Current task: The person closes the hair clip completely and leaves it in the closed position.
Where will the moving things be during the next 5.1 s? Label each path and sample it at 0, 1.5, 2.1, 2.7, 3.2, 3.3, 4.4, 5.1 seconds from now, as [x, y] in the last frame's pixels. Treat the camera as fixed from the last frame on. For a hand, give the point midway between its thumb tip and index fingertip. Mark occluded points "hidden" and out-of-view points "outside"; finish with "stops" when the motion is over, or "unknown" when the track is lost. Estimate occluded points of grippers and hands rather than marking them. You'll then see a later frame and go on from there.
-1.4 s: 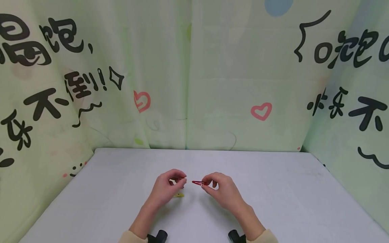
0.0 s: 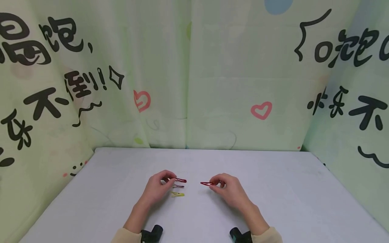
red snap hair clip: [208, 184] [223, 184] [225, 186] [225, 186] [225, 187] [225, 187] [225, 187] hidden
red snap hair clip: [178, 186] [178, 186] [178, 186] [177, 185] [177, 181] [177, 180] [183, 176] [192, 178]
left hand: [181, 177] [178, 180] [179, 182] [179, 182] [178, 180] [178, 179] [183, 175] [191, 177]
right hand: [215, 184] [230, 184] [233, 185] [232, 184] [232, 180] [232, 179] [225, 172] [217, 175]

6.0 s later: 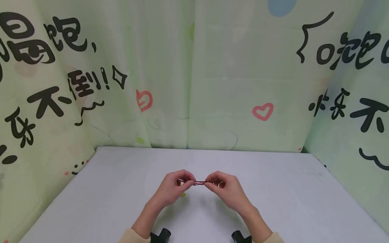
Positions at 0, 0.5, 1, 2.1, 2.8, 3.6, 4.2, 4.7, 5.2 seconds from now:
red snap hair clip: [200, 183] [201, 183] [202, 182] [201, 183] [201, 182] [201, 186] [202, 187] [205, 187] [208, 186]
left hand: [200, 181] [201, 181] [203, 181] [202, 182] [202, 181] [201, 185] [196, 183] [190, 182] [184, 182]

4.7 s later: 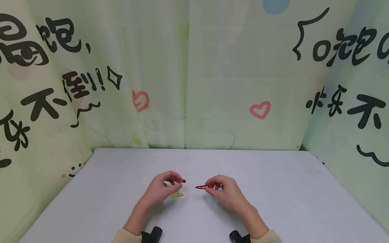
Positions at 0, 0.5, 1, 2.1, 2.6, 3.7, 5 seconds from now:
red snap hair clip: [202, 187] [205, 186] [212, 186] [223, 189] stops
yellow snap hair clip: [177, 195] [177, 195] [177, 195] [177, 195] [176, 193] [175, 186] [171, 171]
left hand: [187, 182] [181, 183] [181, 186] [179, 191] [179, 191] [177, 184] [173, 170]
right hand: [211, 186] [214, 185] [220, 185] [231, 188] [232, 189] [231, 183] [231, 169]

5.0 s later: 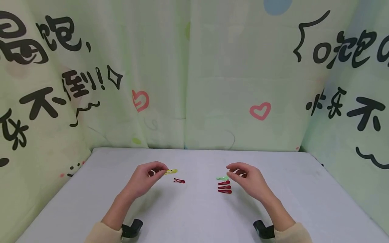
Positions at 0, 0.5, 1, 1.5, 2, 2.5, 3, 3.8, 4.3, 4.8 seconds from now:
yellow snap hair clip: [171, 171] [173, 170] [180, 171] [187, 172] [192, 172] stops
left hand: [173, 171] [175, 168] [180, 169] [187, 170] [193, 170] stops
right hand: [231, 170] [229, 169] [222, 170] [212, 170] [205, 168] [200, 170] stops

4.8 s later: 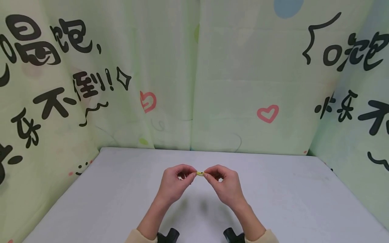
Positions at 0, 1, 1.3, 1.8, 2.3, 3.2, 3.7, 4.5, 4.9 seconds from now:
yellow snap hair clip: [200, 173] [199, 173] [200, 174] [200, 174] [200, 174] [209, 176] [212, 180] [219, 189] [224, 192]
left hand: [201, 172] [200, 172] [200, 171] [199, 170] [195, 169] [194, 171] [189, 172] [187, 175] [186, 177]
right hand: [209, 173] [208, 173] [207, 174] [207, 175] [209, 174] [217, 178] [220, 182] [227, 189] [231, 191]

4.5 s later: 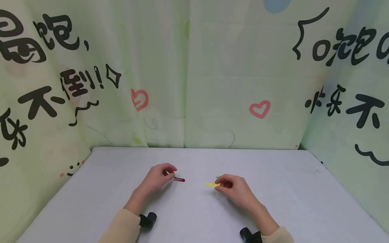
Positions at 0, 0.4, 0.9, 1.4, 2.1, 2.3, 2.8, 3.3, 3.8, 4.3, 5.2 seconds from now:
yellow snap hair clip: [213, 185] [217, 188] [222, 191] [224, 193] [224, 193] [224, 193] [224, 194] [224, 194] [224, 194] [224, 194] hidden
red snap hair clip: [179, 180] [179, 180] [179, 180] [179, 179] [177, 177] [177, 175] [177, 172] [175, 171] [181, 174] [191, 177] [197, 179]
left hand: [181, 172] [180, 174] [180, 176] [180, 178] [179, 175] [179, 174] [178, 171] [177, 170] [182, 172] [192, 174] [199, 176]
right hand: [221, 185] [225, 187] [229, 190] [232, 192] [232, 192] [232, 190] [232, 183] [229, 177] [223, 176] [215, 177] [206, 179]

